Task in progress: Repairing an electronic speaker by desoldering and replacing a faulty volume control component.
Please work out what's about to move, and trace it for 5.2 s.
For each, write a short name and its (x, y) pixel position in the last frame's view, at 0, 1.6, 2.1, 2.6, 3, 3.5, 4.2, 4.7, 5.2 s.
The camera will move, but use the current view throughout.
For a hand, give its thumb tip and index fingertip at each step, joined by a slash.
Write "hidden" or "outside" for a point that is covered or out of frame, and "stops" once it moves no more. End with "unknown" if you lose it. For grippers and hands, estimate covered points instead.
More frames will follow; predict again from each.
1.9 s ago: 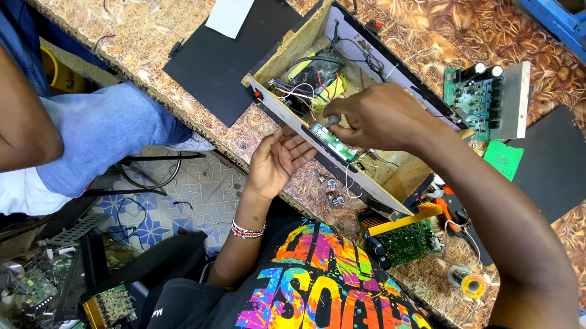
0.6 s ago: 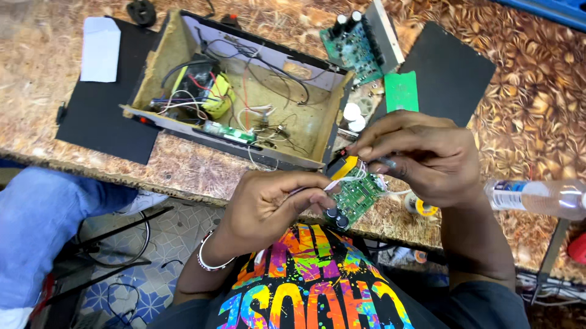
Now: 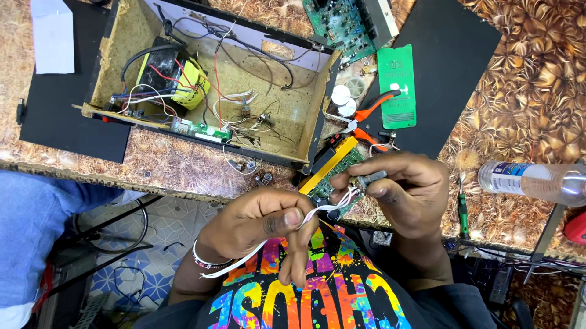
potentiometer with white wires: (361, 184) (311, 169) (327, 173) (339, 176) (333, 173) (347, 179) (322, 184) (247, 155) (267, 151)
orange-handled pliers: (355, 125) (355, 125) (355, 125) (355, 125) (355, 125) (355, 125) (355, 125) (411, 92) (354, 266)
left hand: (176, 199)/(182, 211) (182, 182)/(186, 192) (196, 177)/(202, 187) (208, 179)/(216, 186) (234, 163)/(245, 169) (247, 162)/(259, 168) (220, 172)/(230, 178) (163, 179)/(168, 186) (161, 194)/(162, 202)
right hand: (484, 152)/(478, 165) (472, 142)/(462, 153) (450, 164)/(443, 172) (450, 169)/(444, 177) (432, 190)/(430, 194) (434, 200)/(433, 203) (497, 116)/(492, 123) (534, 83)/(529, 92) (446, 179)/(435, 192)

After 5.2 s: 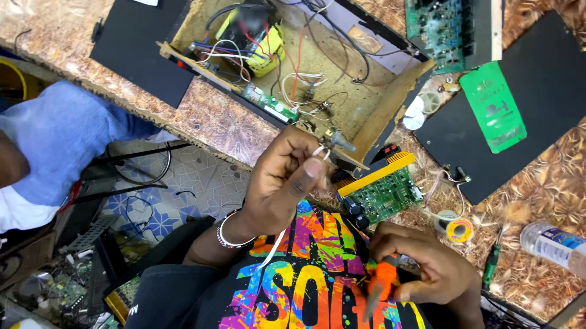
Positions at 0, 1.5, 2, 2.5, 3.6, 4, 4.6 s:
potentiometer with white wires: (331, 139) (367, 178) (371, 173) (359, 150) (377, 145) hidden hidden
orange-handled pliers: (383, 279) (393, 197) (390, 195) (385, 175) (480, 172) (474, 134) (459, 127)
left hand: (216, 149)/(221, 159) (227, 162)/(234, 172) (236, 163)/(241, 174) (242, 160)/(246, 170) (252, 149)/(258, 160) unknown
right hand: (515, 226)/(507, 239) (533, 162)/(525, 173) (508, 169)/(501, 180) (477, 166)/(471, 176) (528, 177)/(521, 188) (556, 156)/(552, 164) (554, 155)/(548, 163)

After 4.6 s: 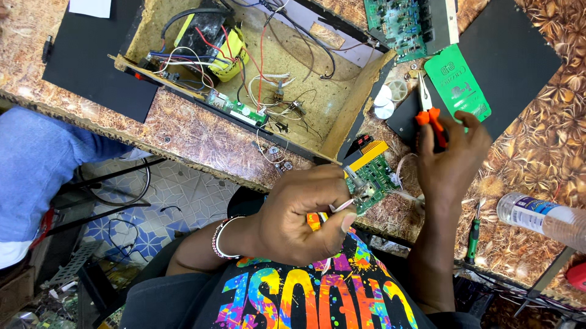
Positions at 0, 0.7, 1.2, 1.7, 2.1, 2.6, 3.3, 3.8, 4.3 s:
potentiometer with white wires: hidden (371, 199) (374, 187) (343, 181) (322, 193) (256, 219) (173, 234) (271, 328) (328, 312)
right hand: (515, 132)/(510, 141) (515, 166)/(507, 180) (516, 160)/(507, 174) (510, 141)/(501, 159) (446, 106)/(435, 130) (379, 99)/(358, 131) (311, 152)/(279, 181) (374, 250)/(357, 294) (440, 279)/(438, 307)

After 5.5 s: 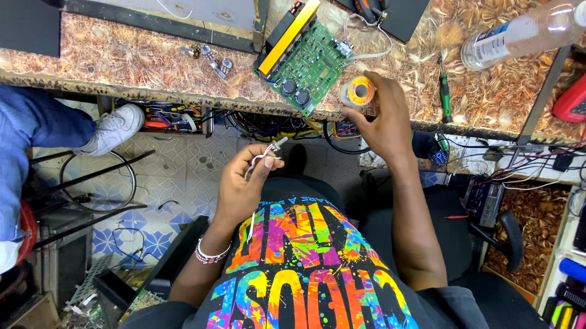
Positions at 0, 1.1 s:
potentiometer with white wires: (276, 146) (378, 98)
left hand: (195, 158)/(199, 166) (265, 108)/(271, 121)
right hand: (441, 88)/(436, 97) (414, 109)/(412, 117)

